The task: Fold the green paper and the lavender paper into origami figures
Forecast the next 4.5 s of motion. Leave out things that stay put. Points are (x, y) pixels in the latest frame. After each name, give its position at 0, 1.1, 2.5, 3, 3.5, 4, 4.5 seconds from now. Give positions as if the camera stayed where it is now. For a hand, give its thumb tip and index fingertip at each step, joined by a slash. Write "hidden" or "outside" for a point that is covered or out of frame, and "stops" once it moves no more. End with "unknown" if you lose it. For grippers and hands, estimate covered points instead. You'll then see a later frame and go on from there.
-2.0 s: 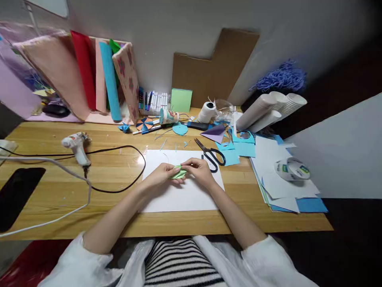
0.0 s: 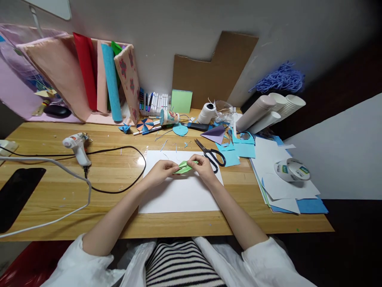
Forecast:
green origami paper: (184, 167) (180, 165) (177, 168) (178, 175) (179, 175) (178, 169) (178, 169)
right hand: (186, 162)/(189, 165) (181, 167)/(182, 166) (184, 164)/(180, 164) (184, 169)/(181, 171) (188, 175)/(180, 172) (183, 169)/(181, 165) (183, 168)/(181, 167)

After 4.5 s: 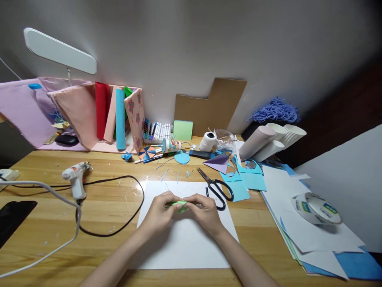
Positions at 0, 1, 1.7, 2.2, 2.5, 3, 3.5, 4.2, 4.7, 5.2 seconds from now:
left hand: (181, 204)/(187, 205) (181, 202)/(187, 202) (184, 203)/(186, 207) (180, 202)/(185, 202) (179, 201)/(183, 204) (179, 204)/(180, 205) (184, 202)/(186, 199) (181, 196)/(180, 198) (184, 203)/(187, 202) (185, 204)/(186, 206)

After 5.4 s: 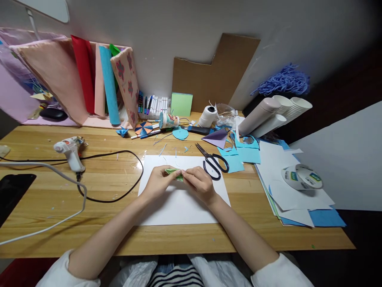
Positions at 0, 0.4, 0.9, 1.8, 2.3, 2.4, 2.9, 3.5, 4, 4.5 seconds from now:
green origami paper: (175, 174) (174, 172) (177, 174) (177, 173) (177, 174) (177, 175) (180, 177) (184, 170) (184, 170) (181, 168)
left hand: (182, 172)/(182, 175) (179, 169)/(179, 171) (180, 175)/(184, 174) (176, 169)/(181, 171) (179, 171)/(181, 173) (181, 172)/(181, 173) (177, 175)/(180, 177) (179, 168)/(179, 167) (179, 174)/(178, 175) (179, 170)/(178, 173)
right hand: (185, 178)/(178, 176) (184, 173)/(180, 172) (183, 174)/(182, 174) (182, 173)/(181, 172) (183, 173)/(182, 174) (182, 174)/(181, 175) (186, 176)/(180, 178) (184, 172)/(183, 163) (186, 172)/(185, 161) (186, 173)/(186, 169)

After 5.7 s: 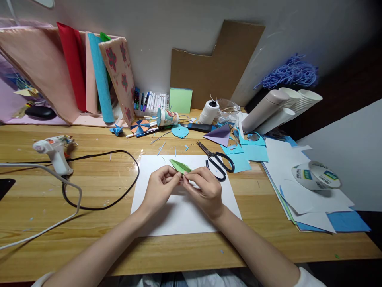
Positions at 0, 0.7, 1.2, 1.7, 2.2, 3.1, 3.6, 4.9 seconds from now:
green origami paper: (181, 167) (178, 171) (179, 173) (179, 174) (179, 172) (179, 174) (185, 172) (182, 175)
left hand: (185, 174)/(181, 179) (177, 175)/(180, 177) (177, 177)/(186, 173) (176, 179)/(188, 172) (177, 177)/(187, 174) (179, 175)/(182, 178) (185, 178)/(180, 173) (185, 176)/(180, 164)
right hand: (187, 179)/(183, 182) (189, 176)/(187, 173) (190, 178)/(184, 175) (189, 178)/(185, 175) (189, 175)/(185, 174) (185, 178)/(185, 170) (186, 176)/(191, 172) (186, 175)/(187, 164)

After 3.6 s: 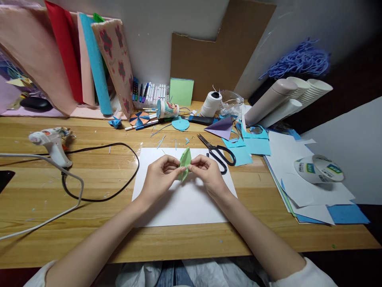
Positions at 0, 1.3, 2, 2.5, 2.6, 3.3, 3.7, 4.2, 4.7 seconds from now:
left hand: (185, 170)/(179, 166) (185, 168)/(180, 156) (185, 169)/(182, 164) (183, 169)/(183, 169) (183, 167)/(183, 167) (185, 169)/(179, 157) (184, 172)/(182, 159) (186, 170)/(191, 162) (181, 165)/(187, 170)
right hand: (186, 168)/(191, 165) (186, 167)/(187, 157) (187, 168)/(184, 160) (188, 169)/(183, 171) (188, 169)/(183, 170) (188, 162)/(185, 157) (184, 169)/(187, 168) (186, 168)/(188, 168) (187, 165)/(187, 161)

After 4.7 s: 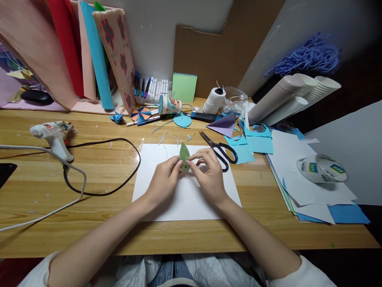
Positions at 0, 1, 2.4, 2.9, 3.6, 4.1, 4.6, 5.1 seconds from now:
green origami paper: (184, 158) (186, 159) (185, 170) (188, 167) (186, 164) (188, 160) (184, 158) (184, 159)
left hand: (183, 161)/(189, 166) (184, 160)/(179, 163) (183, 162)/(182, 161) (191, 168)/(186, 163) (189, 167)/(185, 164) (194, 172)/(185, 164) (186, 165)/(183, 164) (183, 163)/(182, 165)
right hand: (189, 161)/(189, 158) (188, 162)/(192, 161) (190, 164)/(187, 160) (194, 163)/(189, 163) (188, 166)/(192, 164) (188, 166)/(193, 166) (186, 167)/(189, 166) (186, 166)/(190, 166)

